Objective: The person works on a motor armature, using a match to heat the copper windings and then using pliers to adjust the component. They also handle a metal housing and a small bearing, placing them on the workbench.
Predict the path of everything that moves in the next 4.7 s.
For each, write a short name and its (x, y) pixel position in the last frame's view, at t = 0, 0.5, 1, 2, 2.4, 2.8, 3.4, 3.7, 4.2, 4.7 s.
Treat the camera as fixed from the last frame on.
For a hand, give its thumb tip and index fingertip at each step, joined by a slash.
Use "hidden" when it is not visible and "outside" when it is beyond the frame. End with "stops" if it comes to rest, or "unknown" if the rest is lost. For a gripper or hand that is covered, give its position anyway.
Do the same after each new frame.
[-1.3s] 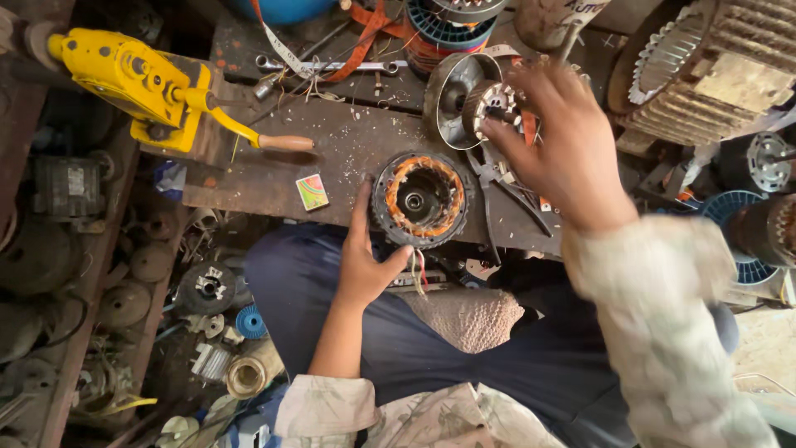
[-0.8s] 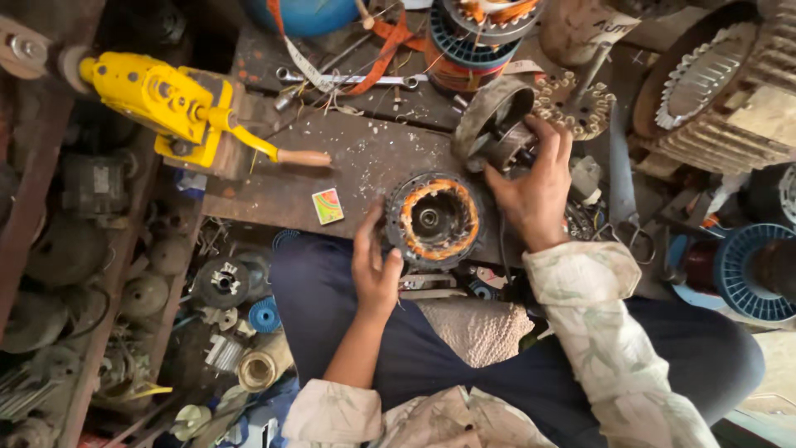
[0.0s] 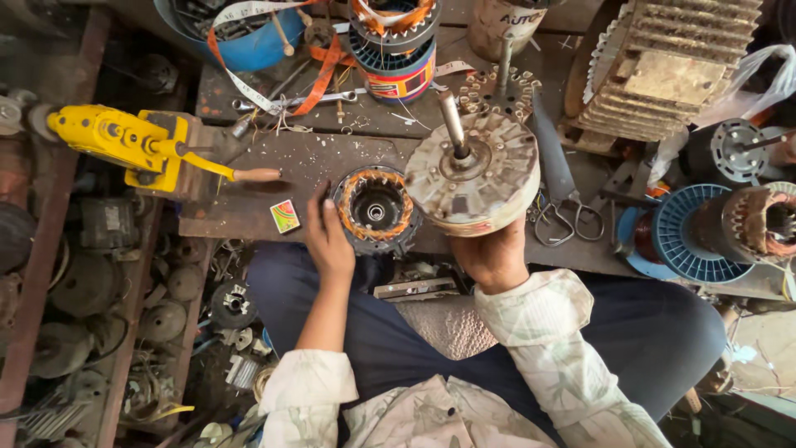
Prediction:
metal motor housing with rotor and shaft: (474, 172) (477, 189) (455, 216) (422, 260) (439, 263) (431, 275) (424, 286) (434, 298) (445, 296) (454, 340)
left hand: (325, 204)/(324, 186) (333, 234)/(316, 210) (342, 246)/(316, 219) (365, 248)/(389, 238) (372, 261)/(392, 226) (394, 342)/(400, 254) (379, 320)/(409, 283) (393, 321)/(421, 292) (392, 314)/(423, 293) (389, 309)/(456, 312)
right hand: (522, 192)/(481, 159) (525, 208)/(480, 184) (500, 227)/(457, 202) (426, 331)/(459, 228) (485, 230)/(419, 231) (435, 326)/(460, 259) (490, 318)/(489, 302) (434, 353)/(456, 297) (520, 313)/(496, 344) (493, 314)/(476, 294)

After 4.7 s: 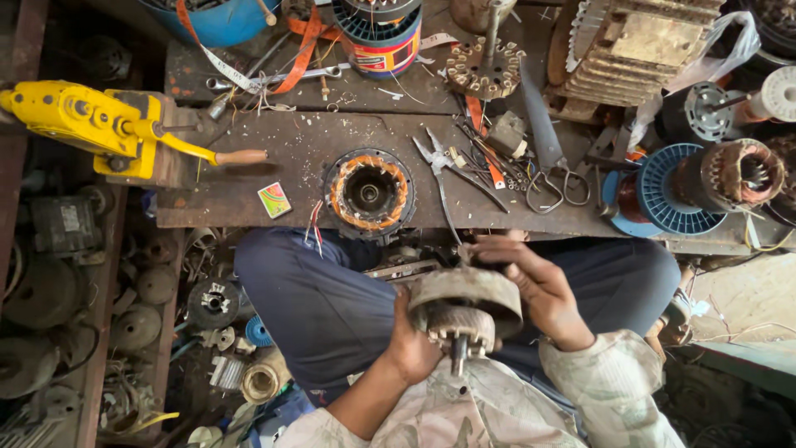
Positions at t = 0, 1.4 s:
metal motor housing with rotor and shaft: (464, 307) (520, 255)
left hand: (395, 286)/(460, 284) (398, 243)/(330, 205)
right hand: (502, 274)/(483, 257) (525, 281)/(528, 243)

